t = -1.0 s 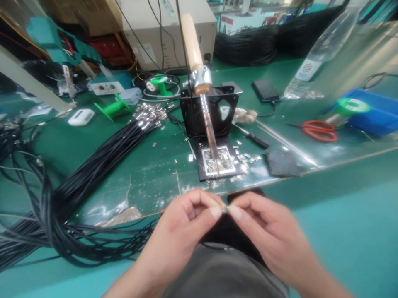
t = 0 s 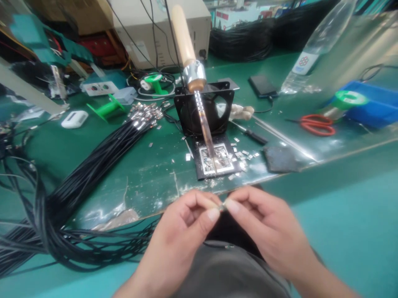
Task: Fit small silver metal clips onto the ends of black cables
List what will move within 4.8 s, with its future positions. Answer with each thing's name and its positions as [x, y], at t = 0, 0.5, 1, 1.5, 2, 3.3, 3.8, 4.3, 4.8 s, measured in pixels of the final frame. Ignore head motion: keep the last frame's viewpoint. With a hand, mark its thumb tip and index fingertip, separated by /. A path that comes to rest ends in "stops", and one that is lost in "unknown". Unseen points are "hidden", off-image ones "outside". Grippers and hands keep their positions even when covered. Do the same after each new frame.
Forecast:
black cable with silver metal end: [221, 208] [218, 211] [217, 210] [219, 208] [222, 204] [230, 202] [230, 215] [223, 214] [217, 209]
left hand: [221, 207]/[219, 220] [216, 211]/[211, 230] [219, 207]/[212, 224] [220, 207]/[213, 222] [223, 204]/[219, 216] [221, 200]/[230, 212] [222, 212]/[232, 225] [222, 215]/[226, 238] [213, 211]/[222, 221]
right hand: [226, 200]/[225, 214] [222, 201]/[221, 216] [221, 200]/[221, 213] [223, 199]/[224, 214] [228, 198]/[230, 210] [239, 202]/[232, 200] [239, 211]/[235, 224] [240, 218]/[228, 214] [223, 203]/[219, 210]

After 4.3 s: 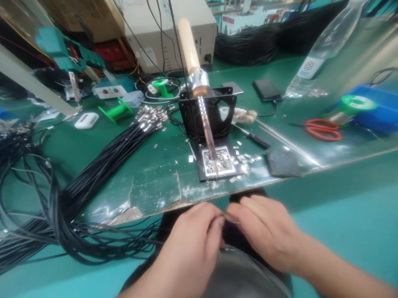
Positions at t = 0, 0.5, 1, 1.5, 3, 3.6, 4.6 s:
left hand: [222, 216]/[225, 239] [213, 212]/[221, 222] [219, 218]/[228, 225] [214, 214]/[222, 226] [223, 221]/[235, 233] [223, 216]/[227, 222] [224, 215]/[223, 223]
right hand: [240, 220]/[228, 216] [223, 205]/[219, 211] [240, 216]/[227, 209] [225, 210]/[220, 216] [236, 203]/[237, 220] [233, 206]/[235, 223] [232, 209]/[234, 227]

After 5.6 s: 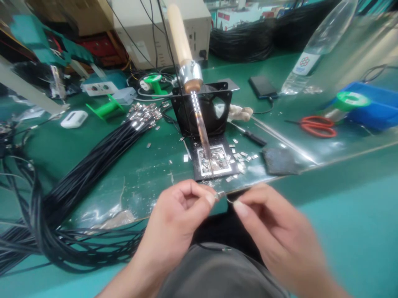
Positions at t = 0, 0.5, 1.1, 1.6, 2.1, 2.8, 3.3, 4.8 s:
black cable with silver metal end: [218, 196] [216, 184] [215, 181] stops
short piece of solder wire: [229, 201] [220, 190] [218, 186] [217, 184] [217, 182] [216, 181] [216, 180] hidden
left hand: [214, 193]/[211, 204] [213, 185]/[213, 195] [211, 180]/[213, 191] [211, 177]/[212, 187] stops
right hand: [239, 202]/[240, 215] [230, 193]/[225, 198] [226, 192]/[222, 195] [227, 188]/[221, 191] [226, 186]/[220, 189] [227, 184]/[220, 189] [225, 182]/[220, 185] [218, 175]/[222, 182]

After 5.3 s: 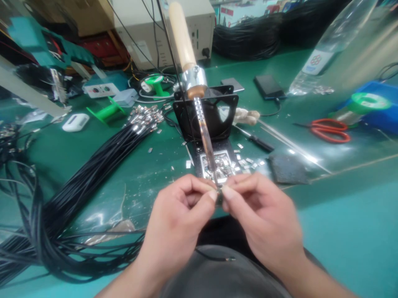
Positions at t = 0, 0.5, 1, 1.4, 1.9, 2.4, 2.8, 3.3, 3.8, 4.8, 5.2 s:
black cable with silver metal end: [219, 190] [219, 190] [219, 190] [219, 191] [220, 194] [224, 215] [224, 227] [224, 231] [222, 231] [221, 235] [220, 235]
short piece of solder wire: hidden hidden hidden hidden hidden hidden [228, 218] [227, 220] [225, 221] [222, 222] [222, 225]
left hand: [216, 190]/[218, 199] [216, 188]/[217, 197] [217, 188]/[217, 197] [216, 188]/[216, 197] [217, 192]/[218, 202] [224, 211]/[223, 224] [225, 225]/[224, 234] [225, 227]/[225, 235] [225, 233]/[221, 245] [223, 234]/[220, 250] [225, 236]/[219, 249]
right hand: [225, 189]/[229, 200] [223, 187]/[228, 199] [225, 189]/[229, 198] [225, 190]/[228, 199] [225, 193]/[229, 205] [229, 210]/[238, 228] [232, 224]/[238, 240] [231, 226]/[237, 242] [222, 215]/[232, 230] [227, 228]/[235, 247] [228, 233]/[234, 251]

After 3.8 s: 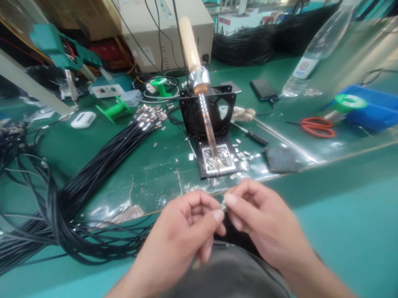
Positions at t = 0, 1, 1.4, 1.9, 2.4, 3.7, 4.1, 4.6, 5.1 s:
left hand: [226, 209]/[222, 220] [224, 209]/[221, 223] [225, 211]/[220, 223] [224, 207]/[221, 220] [221, 208]/[220, 222] [219, 212]/[224, 212] [222, 211]/[226, 215] [222, 213]/[225, 218] [223, 213]/[228, 218]
right hand: [223, 193]/[232, 208] [228, 202]/[235, 215] [228, 206]/[233, 218] [225, 201]/[233, 212] [228, 202]/[233, 214] [217, 208]/[222, 207] [218, 208]/[223, 208] [219, 209]/[226, 212] [220, 208]/[227, 214]

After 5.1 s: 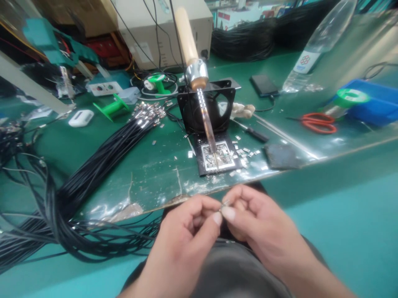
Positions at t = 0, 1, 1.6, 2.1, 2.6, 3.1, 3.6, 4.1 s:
right hand: [219, 205]/[226, 211] [219, 207]/[223, 205] [222, 205]/[229, 210] [221, 207]/[226, 208] [222, 204]/[228, 209] [221, 206]/[229, 213] [223, 207]/[229, 214] [227, 198]/[234, 214]

